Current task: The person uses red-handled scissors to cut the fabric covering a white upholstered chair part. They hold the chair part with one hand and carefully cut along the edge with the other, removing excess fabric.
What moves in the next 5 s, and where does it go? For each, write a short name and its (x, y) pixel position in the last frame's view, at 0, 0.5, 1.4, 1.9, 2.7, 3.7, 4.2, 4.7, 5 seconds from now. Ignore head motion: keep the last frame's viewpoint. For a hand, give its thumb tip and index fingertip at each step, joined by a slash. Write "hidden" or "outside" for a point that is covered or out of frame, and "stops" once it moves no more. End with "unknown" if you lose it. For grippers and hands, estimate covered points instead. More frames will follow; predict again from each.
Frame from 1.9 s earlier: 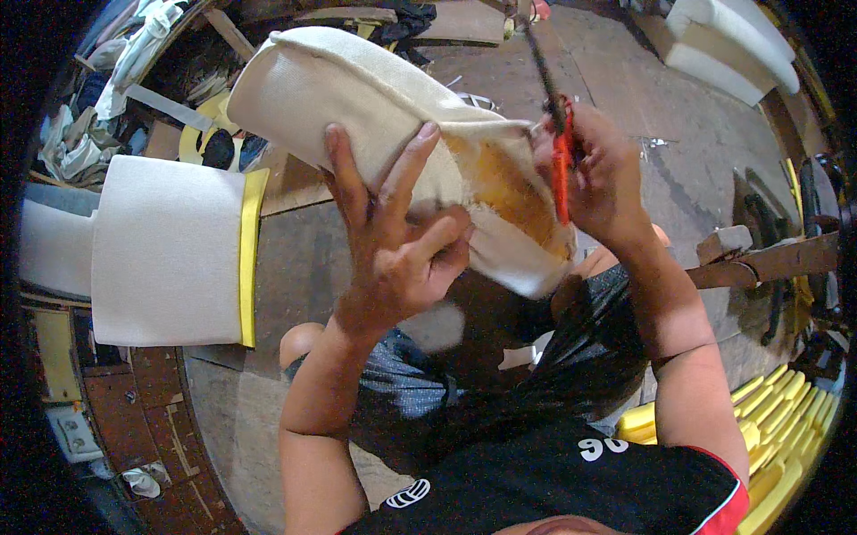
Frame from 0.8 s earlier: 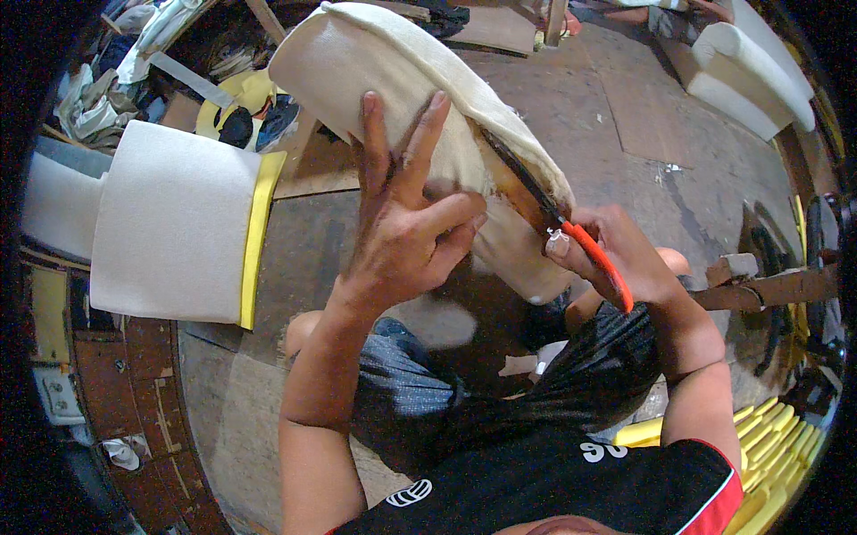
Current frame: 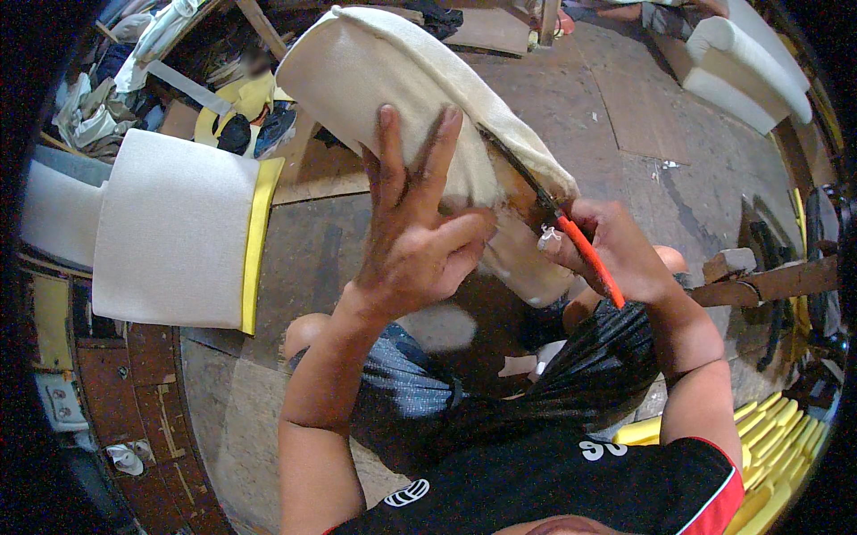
white upholstered chair cushion: (428, 144) (429, 146) (430, 148) (433, 148) (455, 150) (443, 186) (446, 179) (480, 183) (472, 179)
red-handled scissors: (556, 214) (555, 214) (555, 221) (555, 219) (581, 189) (600, 234) (588, 222) (619, 159) (597, 168)
left hand: (476, 231)/(478, 224) (479, 233)/(482, 226) (485, 235)/(487, 228) (495, 236)/(493, 230) (528, 272)/(524, 265) (505, 256)/(486, 203) (480, 248)/(507, 237) (467, 225)/(497, 212) (459, 221)/(495, 206)
right hand: (538, 247)/(567, 251) (534, 248)/(574, 243) (536, 246)/(554, 250) (537, 245)/(562, 255) (554, 197)/(578, 168) (586, 260)/(588, 240) (574, 251)/(569, 224) (586, 177)/(593, 174) (568, 200)/(577, 189)

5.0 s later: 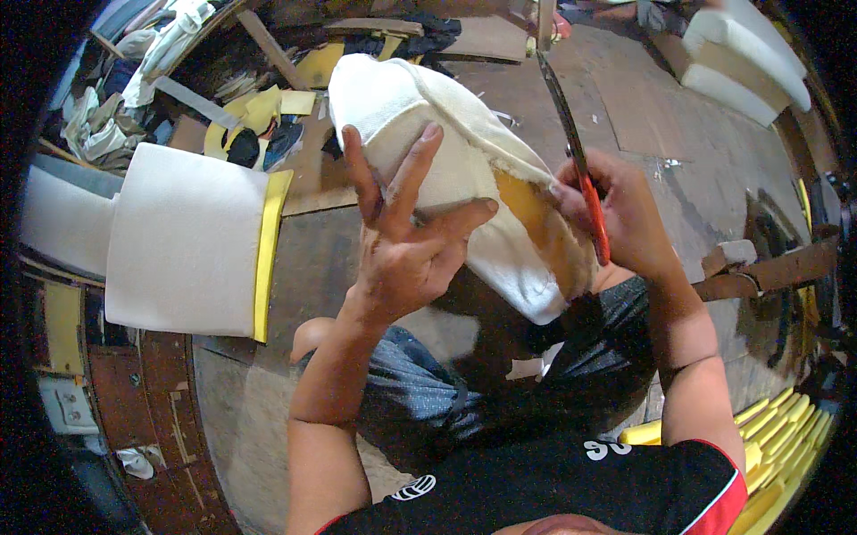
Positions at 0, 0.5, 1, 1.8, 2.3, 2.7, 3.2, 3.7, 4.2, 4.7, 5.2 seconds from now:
white upholstered chair cushion: (462, 185) (436, 183) (433, 189) (442, 186) (448, 185) (448, 186) (447, 186) (451, 177) (464, 179) (473, 187) (476, 184)
red-handled scissors: (581, 167) (559, 234) (551, 232) (566, 230) (570, 231) (572, 232) (567, 232) (562, 225) (615, 223) (541, 194) (570, 173)
left hand: (451, 224)/(483, 208) (429, 212)/(459, 199) (432, 219)/(461, 202) (435, 224)/(465, 207) (446, 232)/(476, 218) (446, 232)/(474, 217) (447, 234)/(478, 217) (444, 237)/(474, 220) (443, 243)/(474, 224) (462, 241)/(494, 225) (476, 245)/(504, 216)
right hand: (554, 199)/(564, 189) (548, 276)/(557, 269) (540, 265)/(550, 267) (556, 278)/(561, 267) (567, 272)/(567, 262) (566, 271)/(567, 261) (561, 269)/(567, 261) (566, 267)/(572, 243) (613, 256)/(613, 239) (533, 211)/(556, 194) (547, 189)/(552, 187)

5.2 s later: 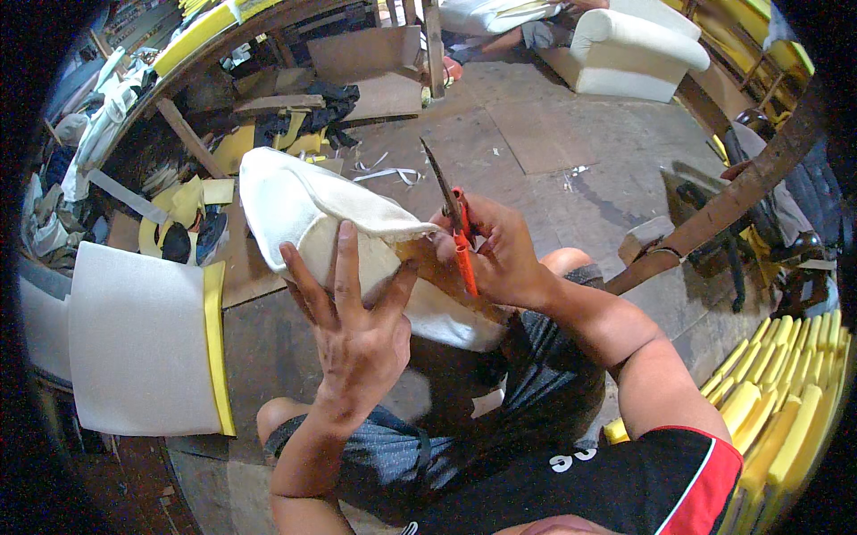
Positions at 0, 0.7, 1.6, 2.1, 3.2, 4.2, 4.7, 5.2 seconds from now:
white upholstered chair cushion: (372, 251) (365, 250) (361, 246) (343, 249) stops
red-handled scissors: (455, 218) (429, 230) (454, 195) (454, 275) (461, 277) (467, 278) (468, 276) (466, 271)
left hand: (387, 306)/(404, 274) (369, 274)/(348, 274) (363, 277)/(359, 276) (352, 273)/(348, 266) (356, 276)/(353, 270) (361, 279)/(352, 275) stops
right hand: (436, 239)/(442, 236) (415, 249)/(421, 238) (427, 221)/(429, 208) (451, 326)/(449, 298) (455, 313)/(477, 306) (466, 311)/(479, 306) (464, 316)/(480, 297) (466, 304)/(477, 285)

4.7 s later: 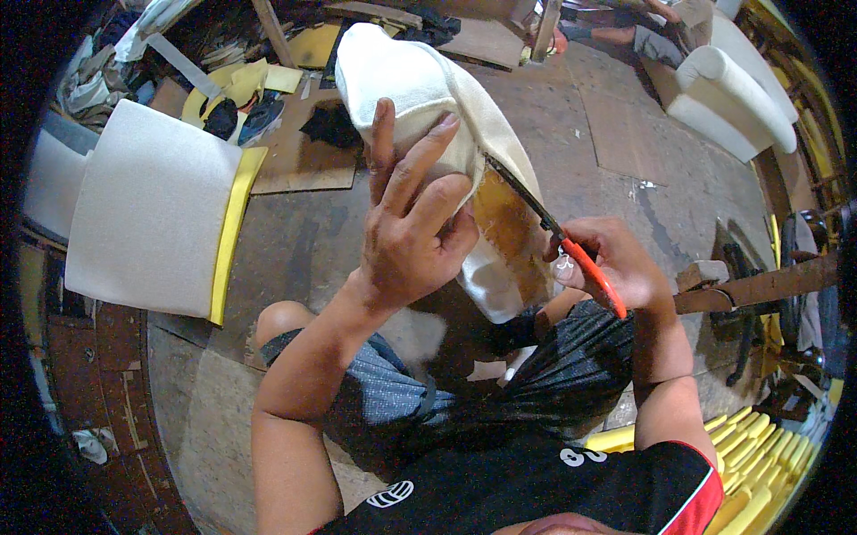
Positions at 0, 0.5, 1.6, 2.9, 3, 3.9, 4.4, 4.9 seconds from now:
red-handled scissors: (560, 237) (556, 231) (556, 237) (560, 176) (557, 175) (557, 251) stops
left hand: (458, 197)/(458, 188) (452, 201)/(458, 191) (456, 206)/(459, 197) (465, 209)/(472, 193) (471, 215)/(478, 203) (447, 202)/(454, 191) (447, 201)/(455, 189) (454, 203)/(460, 196)
right hand: (548, 275)/(558, 263) (546, 264)/(560, 250) (540, 272)/(552, 263) (537, 202)/(541, 189) (533, 195)/(538, 189) (548, 284)/(549, 275) (541, 277)/(552, 286) (539, 273)/(551, 288)

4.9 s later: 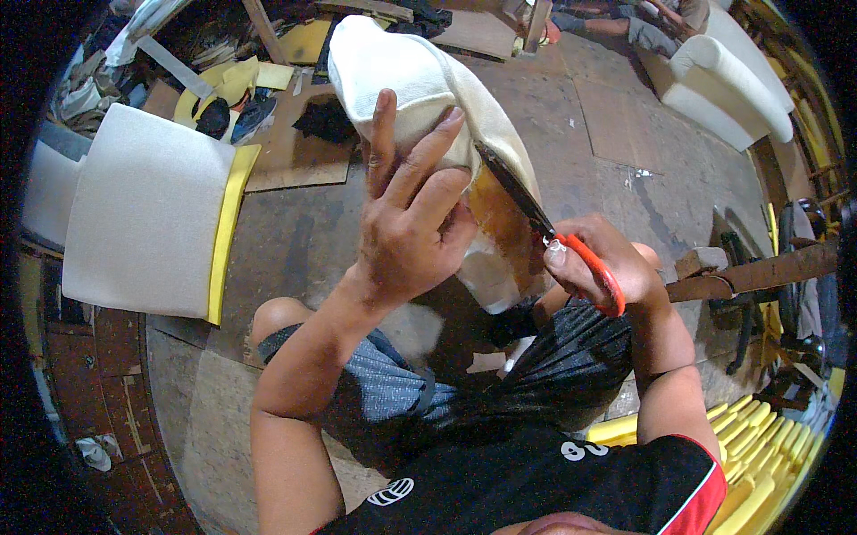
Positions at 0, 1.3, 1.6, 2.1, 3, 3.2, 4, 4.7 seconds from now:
red-handled scissors: (552, 235) (558, 222) (556, 221) (556, 224) (566, 230) (567, 231) (574, 230) (564, 224)
left hand: (449, 191)/(455, 184) (457, 190)/(466, 168) (455, 186)/(465, 156) (455, 189)/(479, 163) (462, 196)/(486, 170) (461, 196)/(489, 167) (472, 198)/(491, 176) (482, 209)/(501, 188)
right hand: (538, 261)/(550, 276) (546, 253)/(547, 252) (573, 227)/(548, 278) (547, 253)/(556, 258) (558, 264)/(560, 262) (557, 264)/(558, 257) (561, 267)/(566, 255) (550, 264)/(577, 250)

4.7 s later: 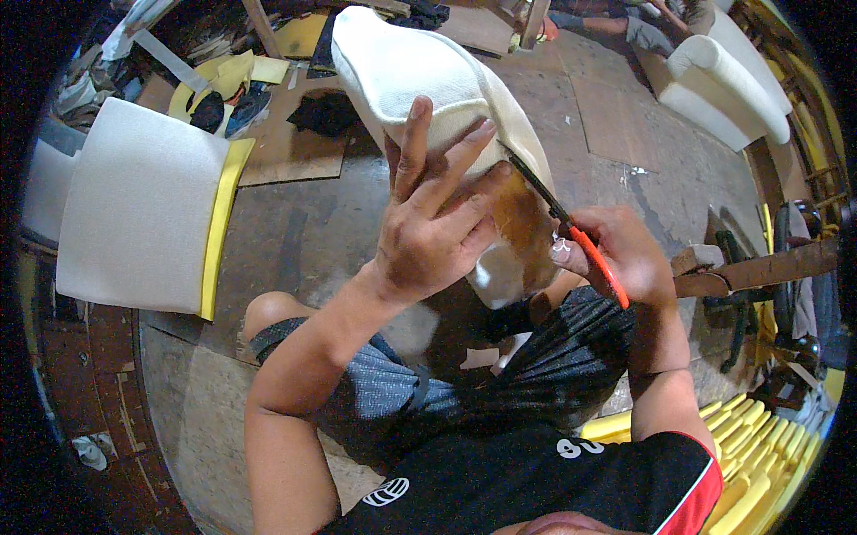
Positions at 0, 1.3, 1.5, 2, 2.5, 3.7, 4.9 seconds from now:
white upholstered chair cushion: (461, 147) (450, 146) (446, 147) (443, 150) (443, 150) (427, 144) (445, 221)
red-handled scissors: (562, 218) (557, 226) (573, 227) (555, 227) (556, 226) (552, 221) (602, 151)
left hand: (479, 203)/(499, 181) (445, 188)/(468, 165) (446, 189)/(468, 169) (443, 182)/(469, 161) (447, 184)/(470, 162) (438, 160)/(448, 116) (504, 296)/(509, 280)
right hand: (548, 258)/(574, 245) (564, 234)/(552, 269) (580, 252)/(566, 269) (563, 241)/(547, 269) (559, 243)/(550, 268) (596, 210)/(553, 290) (585, 128)/(582, 137)

